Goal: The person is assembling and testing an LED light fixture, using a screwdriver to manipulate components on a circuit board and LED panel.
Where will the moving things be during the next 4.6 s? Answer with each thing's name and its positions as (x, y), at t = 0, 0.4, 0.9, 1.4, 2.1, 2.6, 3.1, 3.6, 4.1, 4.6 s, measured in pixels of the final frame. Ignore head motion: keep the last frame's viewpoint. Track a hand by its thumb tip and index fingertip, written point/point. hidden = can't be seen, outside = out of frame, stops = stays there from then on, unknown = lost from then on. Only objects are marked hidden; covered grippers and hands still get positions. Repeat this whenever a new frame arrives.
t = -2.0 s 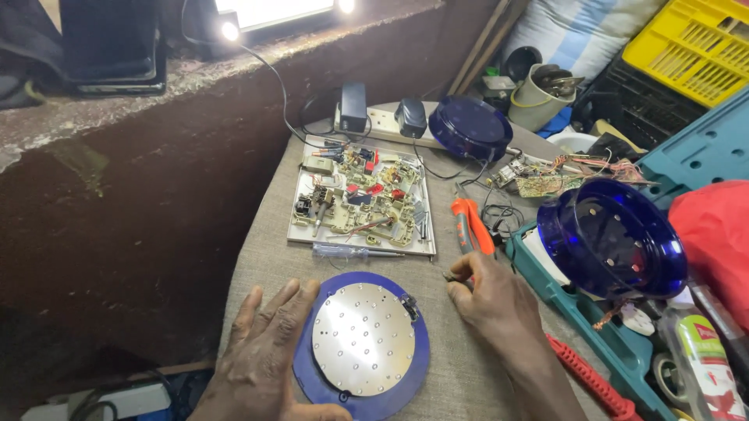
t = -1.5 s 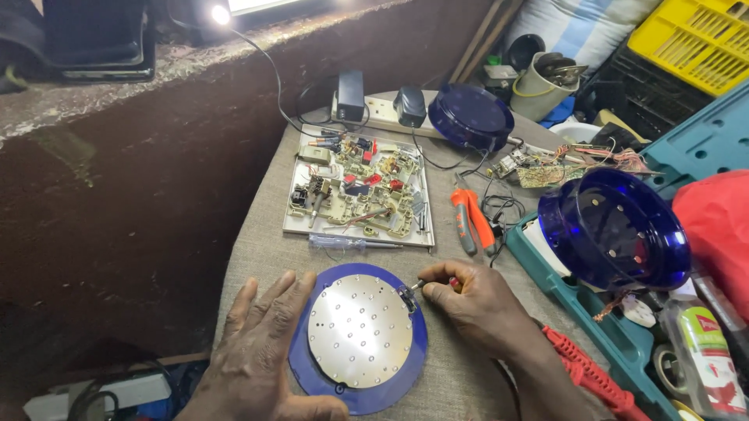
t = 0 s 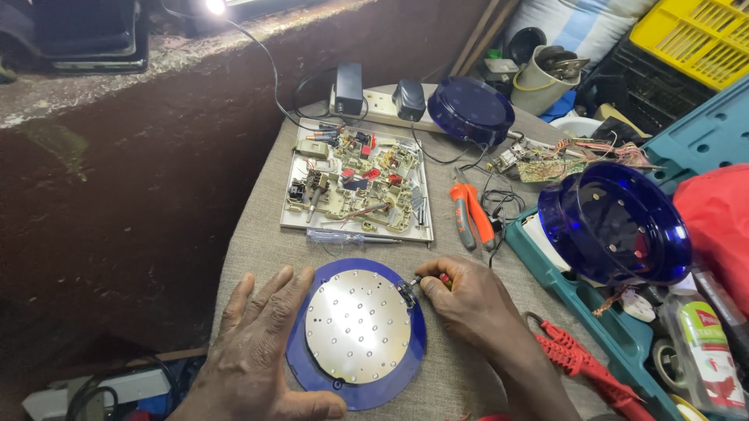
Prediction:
right hand: (425, 281)/(413, 279) (423, 285)/(413, 283) (421, 286)/(410, 285) (419, 284)/(409, 287) (420, 283)/(407, 283) (419, 297)/(408, 288) (417, 297)/(408, 289) (420, 294)/(398, 283) (420, 289)/(408, 283) (427, 289)/(414, 280)

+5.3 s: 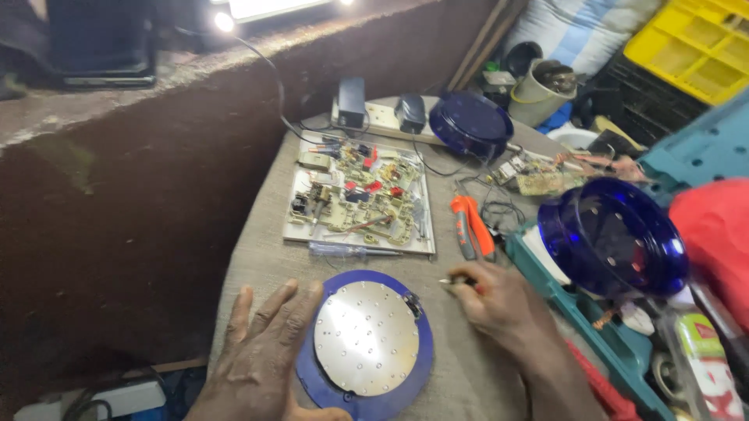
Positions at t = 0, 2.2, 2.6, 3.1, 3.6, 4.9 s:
small yellow screwdriver with red cap: hidden hidden hidden hidden (456, 381) (394, 301)
black power cable with plug: (458, 281) (433, 275) stops
left hand: outside/(315, 289) (334, 414)/(315, 321) unknown
right hand: (458, 286)/(451, 276) (603, 402)/(608, 402) unknown

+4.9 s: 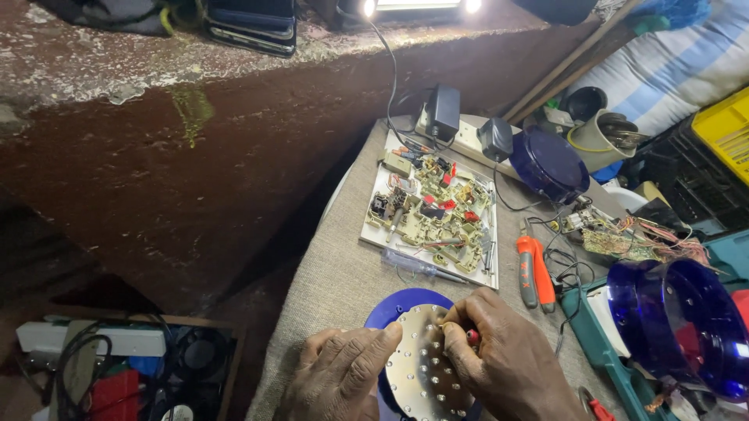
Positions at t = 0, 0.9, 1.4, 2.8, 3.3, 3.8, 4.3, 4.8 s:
small yellow screwdriver with red cap: (470, 336) (487, 334) (542, 351) (480, 341) (480, 335) (579, 321) (547, 338) (524, 323)
left hand: (363, 355)/(395, 331) (367, 350)/(395, 330) (368, 371)/(394, 329) (364, 372)/(392, 331) (365, 370)/(395, 333) (393, 380)/(409, 347) (470, 351)/(466, 334) (467, 348)/(469, 341)
right hand: (449, 329)/(449, 332) (462, 322)/(466, 334) (514, 339)/(514, 351) (458, 332)/(460, 332) (458, 329)/(463, 330) (541, 300)/(535, 304) (569, 316)/(527, 316) (522, 315)/(510, 301)

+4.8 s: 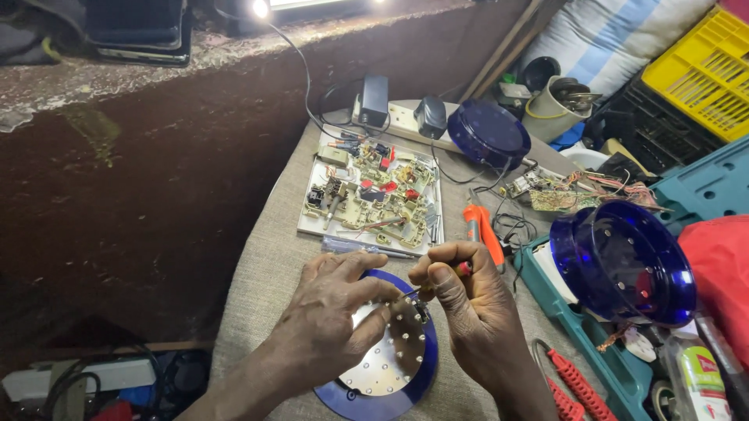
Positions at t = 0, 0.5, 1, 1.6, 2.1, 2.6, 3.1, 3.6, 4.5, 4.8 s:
small yellow screwdriver with red cap: (442, 278) (440, 280) (438, 279) (437, 278) (432, 274) (429, 280) (430, 273) stops
right hand: (437, 270)/(430, 261) (437, 270)/(430, 262) (435, 269)/(427, 262) (415, 285)/(418, 255) (417, 285)/(418, 242) (415, 289)/(420, 270) (411, 285)/(430, 251) (403, 279)/(429, 240) (413, 278)/(433, 255) (416, 288)/(425, 240)

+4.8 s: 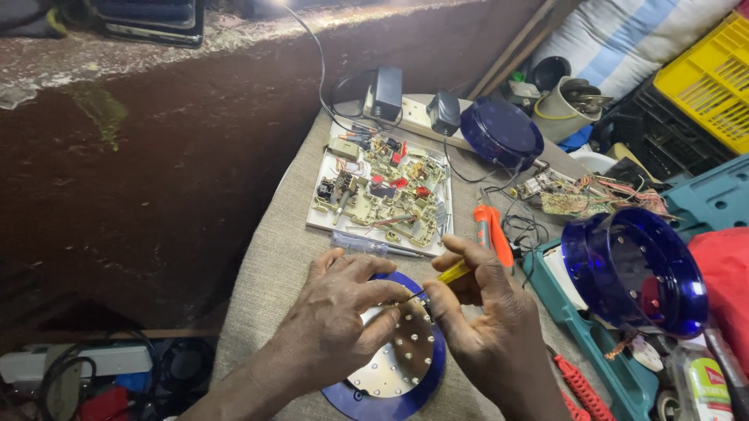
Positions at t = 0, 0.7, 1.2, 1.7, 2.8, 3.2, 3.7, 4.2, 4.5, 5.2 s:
left hand: (404, 314)/(411, 303) (405, 313)/(414, 300) (408, 312)/(411, 302) (410, 301)/(407, 296) (414, 302)/(406, 298) (411, 299)/(406, 297) (415, 306)/(407, 299) (411, 303)/(406, 296) stops
right hand: (434, 290)/(445, 241) (430, 294)/(442, 264) (445, 287)/(458, 251) (441, 286)/(447, 251) (453, 284)/(450, 250) (445, 288)/(445, 256) (434, 285)/(447, 263) (430, 284)/(447, 247) (437, 283)/(447, 245) (428, 281)/(449, 256)

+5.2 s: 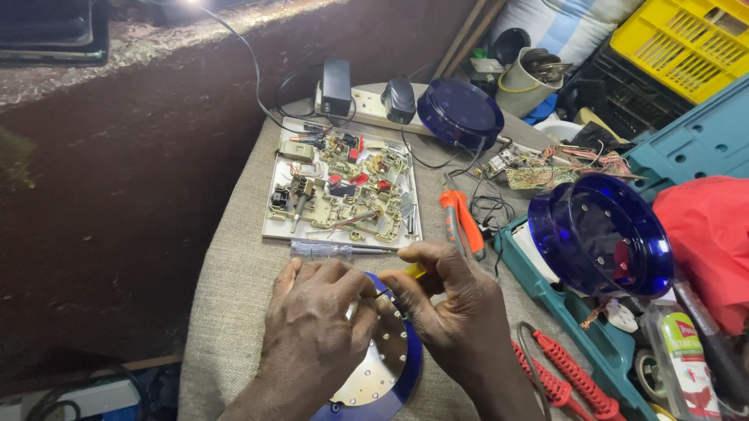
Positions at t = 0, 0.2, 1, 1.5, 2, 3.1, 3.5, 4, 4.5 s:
small yellow screwdriver with red cap: (410, 274) (411, 273) (411, 273) (409, 275) (415, 272) (439, 291) (444, 286) (401, 306) (392, 295)
left hand: (374, 302)/(372, 298) (370, 308)/(372, 303) (359, 309)/(366, 287) (338, 296)/(354, 259) (331, 289)/(346, 249) (277, 284)/(283, 225) (278, 285)/(283, 223) (287, 286)/(290, 224) (292, 290)/(296, 226)
right hand: (387, 283)/(405, 254) (397, 286)/(402, 248) (397, 286)/(401, 253) (392, 284)/(405, 258) (386, 276)/(406, 255) (429, 274)/(412, 263) (416, 282)/(409, 278) (373, 309)/(373, 317) (377, 294)/(390, 304)

